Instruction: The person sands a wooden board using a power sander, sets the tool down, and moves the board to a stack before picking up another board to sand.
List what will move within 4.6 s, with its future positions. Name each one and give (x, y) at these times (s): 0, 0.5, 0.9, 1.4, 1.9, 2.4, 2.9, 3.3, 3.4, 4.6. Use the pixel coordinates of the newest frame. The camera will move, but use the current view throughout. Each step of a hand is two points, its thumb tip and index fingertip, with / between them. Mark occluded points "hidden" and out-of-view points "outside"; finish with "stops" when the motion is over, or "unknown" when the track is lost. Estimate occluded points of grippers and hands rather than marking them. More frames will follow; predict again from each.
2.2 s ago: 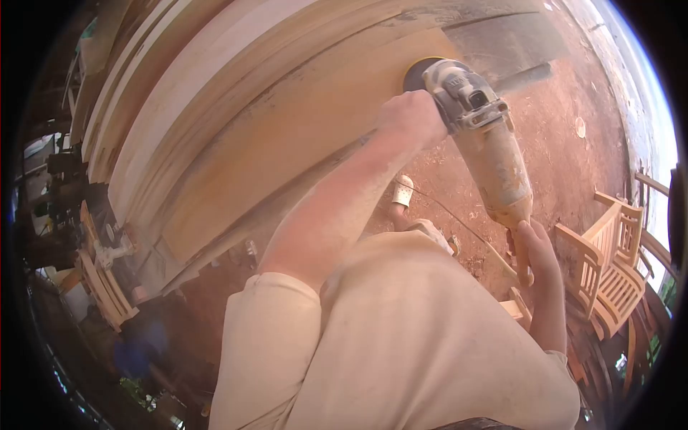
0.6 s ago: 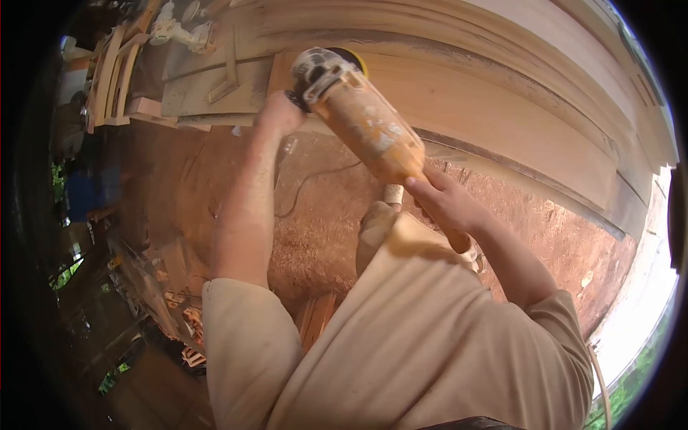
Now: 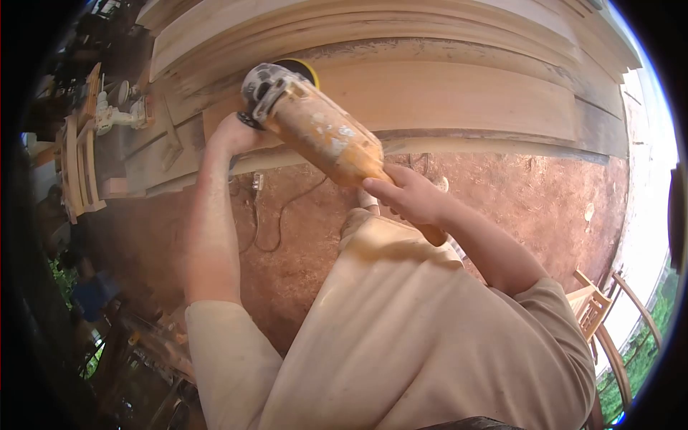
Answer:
orange power sander: (310, 124) (446, 132) (525, 134) (577, 148) (581, 155) (533, 142) (400, 121) (287, 125) (268, 131) (293, 146)
left hand: (278, 134)/(270, 124) (392, 118)/(385, 108) (484, 104)/(477, 92) (546, 105)/(540, 96) (565, 106)/(561, 97) (513, 99)/(500, 88) (325, 91)/(324, 91) (234, 122)/(231, 120) (223, 131)/(216, 129) (244, 110)/(242, 103)
right hand: (367, 179)/(372, 183) (490, 209)/(480, 209) (543, 212)/(527, 211) (582, 208)/(565, 214) (578, 207)/(560, 210) (530, 217)/(514, 223) (463, 205)/(448, 202) (359, 189)/(354, 185) (336, 190)/(334, 180) (322, 302)/(340, 259)

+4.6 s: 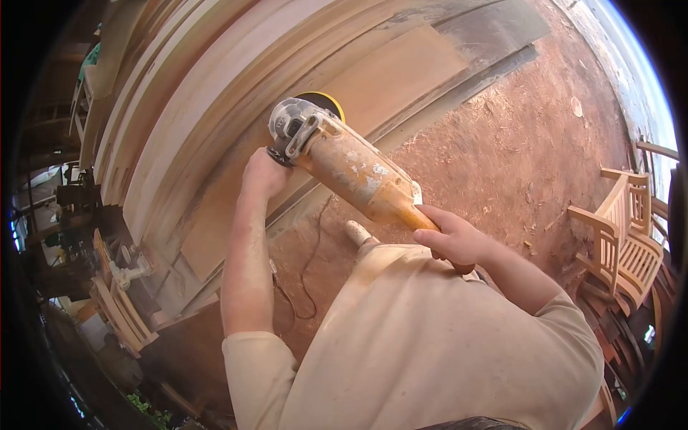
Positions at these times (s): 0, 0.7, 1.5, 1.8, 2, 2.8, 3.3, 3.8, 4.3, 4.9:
orange power sander: (342, 161) (419, 128) (316, 204) (244, 243) (214, 266) (253, 327) (252, 341) (241, 341) (240, 339) (248, 333)
long wooden board: (296, 118) (296, 118) (296, 118) (296, 118) (296, 118) (296, 118) (207, 194) (225, 179) (197, 165) (236, 199)
left hand: (290, 162)/(283, 161) (368, 99)/(358, 96) (273, 204)/(273, 197) (222, 248)/(220, 244) (207, 274)/(205, 271) (259, 362)/(261, 366) (259, 352)/(263, 354) (251, 352)/(255, 353) stops
right hand: (416, 232)/(408, 212) (456, 222)/(448, 209) (379, 270)/(379, 263) (290, 275)/(293, 264) (247, 284)/(256, 275) (278, 290)/(281, 285) (238, 239)/(214, 231) (251, 193)/(213, 190) (194, 172)/(188, 163) (222, 179)/(237, 160)

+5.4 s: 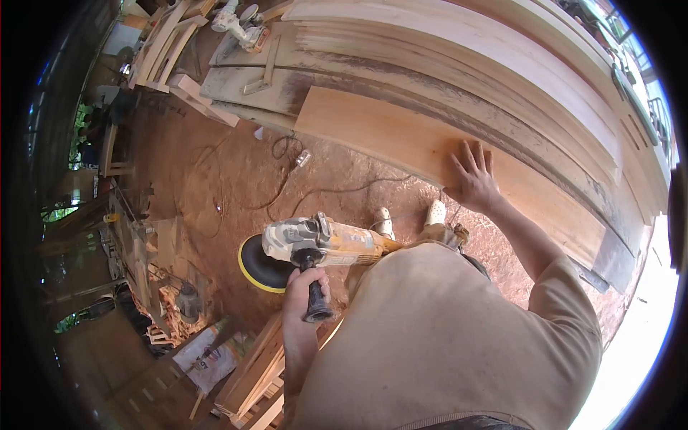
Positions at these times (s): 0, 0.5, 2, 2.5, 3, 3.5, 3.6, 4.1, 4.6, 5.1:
orange power sander: (333, 243) (341, 242) (406, 155) (362, 124) (408, 140) (446, 163) (447, 163) (445, 163) (452, 156) (513, 192)
long wooden board: (457, 159) (475, 149) (401, 97) stops
left hand: (319, 265)/(317, 269) (323, 263)/(322, 266) (356, 148)/(354, 142) (315, 117)/(315, 112) (348, 123)/(348, 121) (388, 139)/(386, 135) (391, 139)/(390, 136) (397, 133)/(396, 133) (412, 119)/(412, 120) (489, 143)/(489, 143)
right hand: (450, 190)/(452, 150) (467, 176)/(475, 149) (441, 219)/(437, 229) (398, 164)/(402, 188) (446, 194)/(439, 210) (479, 227)/(465, 238) (475, 227)/(464, 238) (465, 229)/(454, 238) (458, 220)/(443, 234) (504, 259)/(484, 264)

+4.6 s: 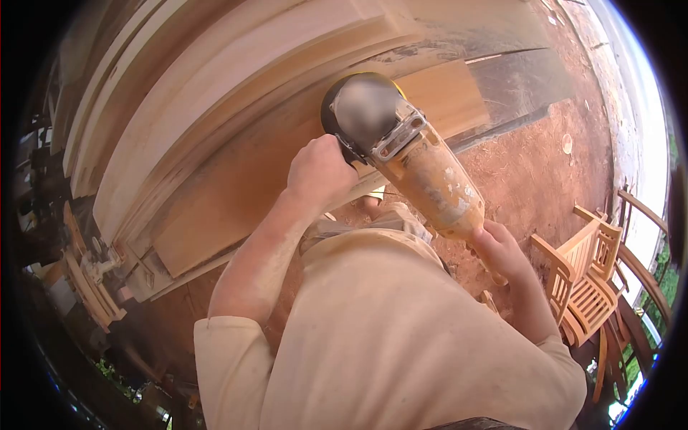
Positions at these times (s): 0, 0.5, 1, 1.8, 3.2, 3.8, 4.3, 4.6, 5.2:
orange power sander: (415, 163) (493, 140) (517, 156) (322, 190) (219, 235) (270, 217) (364, 173) (417, 151) (525, 127)
left hand: (342, 162)/(340, 159) (436, 112)/(430, 106) (471, 124)/(471, 118) (265, 223)/(250, 216) (193, 269)/(201, 271) (224, 250)/(234, 263) (289, 201)/(284, 227) (332, 162)/(316, 188) (475, 91)/(443, 97)
right hand: (474, 226)/(463, 235) (526, 208)/(508, 217) (539, 222)/(522, 221) (401, 213)/(403, 226) (249, 260)/(270, 235) (316, 251)/(336, 220) (424, 213)/(427, 191) (472, 202)/(466, 189) (545, 181)/(530, 174)

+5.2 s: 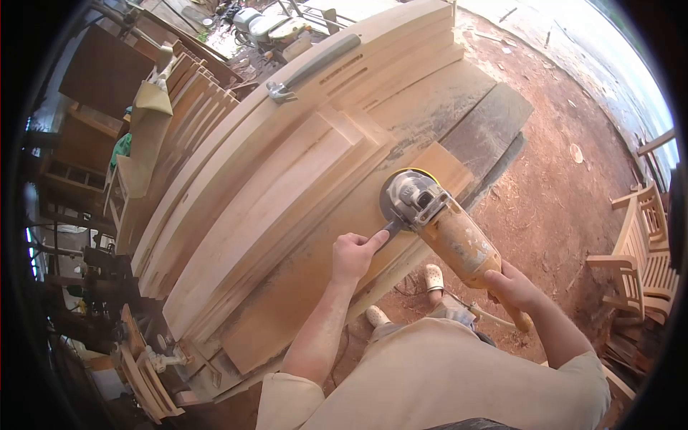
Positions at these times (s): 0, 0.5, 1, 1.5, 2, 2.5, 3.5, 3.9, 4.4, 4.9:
orange power sander: (447, 231) (489, 192) (448, 237) (337, 318) (277, 360) (259, 377) (320, 354) (359, 339) (426, 303) (460, 261)
left hand: (383, 231)/(368, 245) (435, 176)/(412, 186) (385, 233)/(366, 239) (267, 328)/(276, 331) (245, 381)/(250, 376) (241, 404)/(248, 398) (282, 375)/(289, 382) (311, 358)/(313, 364) (366, 315)/(356, 329) (403, 258)/(380, 279)
right hand: (485, 272)/(479, 267) (519, 232)/(511, 238) (488, 270)/(483, 277) (381, 340)/(386, 335) (320, 365)/(332, 361) (282, 386)/(296, 372) (365, 375)/(374, 352) (404, 366)/(411, 340) (468, 336)/(467, 315) (493, 301)/(488, 292)

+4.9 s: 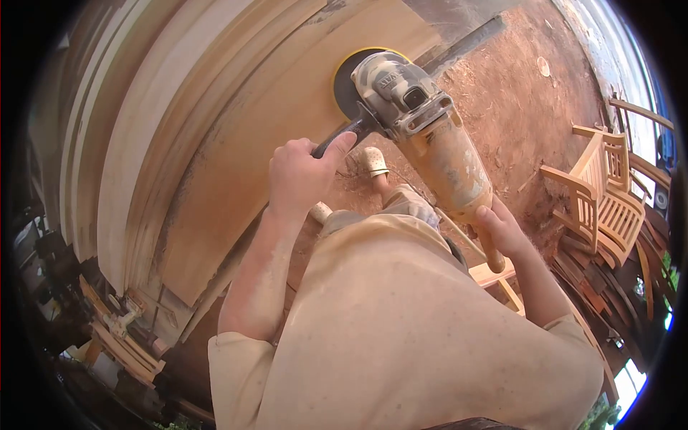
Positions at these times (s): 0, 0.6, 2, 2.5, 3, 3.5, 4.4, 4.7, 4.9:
orange power sander: (435, 145) (484, 102) (311, 239) (249, 284) (254, 282) (354, 219) (397, 184) (409, 175) (406, 176)
left hand: (351, 136)/(319, 168) (417, 56)/(370, 74) (272, 266)/(266, 268) (233, 303)/(232, 300) (241, 303)/(240, 303) (313, 258)/(309, 262) (335, 204)/(329, 203) (336, 193)/(334, 191) (332, 187)/(330, 181)
right hand: (478, 206)/(464, 188) (510, 162)/(493, 168) (380, 263)/(368, 221) (291, 295)/(301, 260) (296, 298)/(311, 254) (428, 240)/(419, 197) (455, 235)/(450, 204) (458, 231)/(453, 200) (455, 234)/(451, 211)

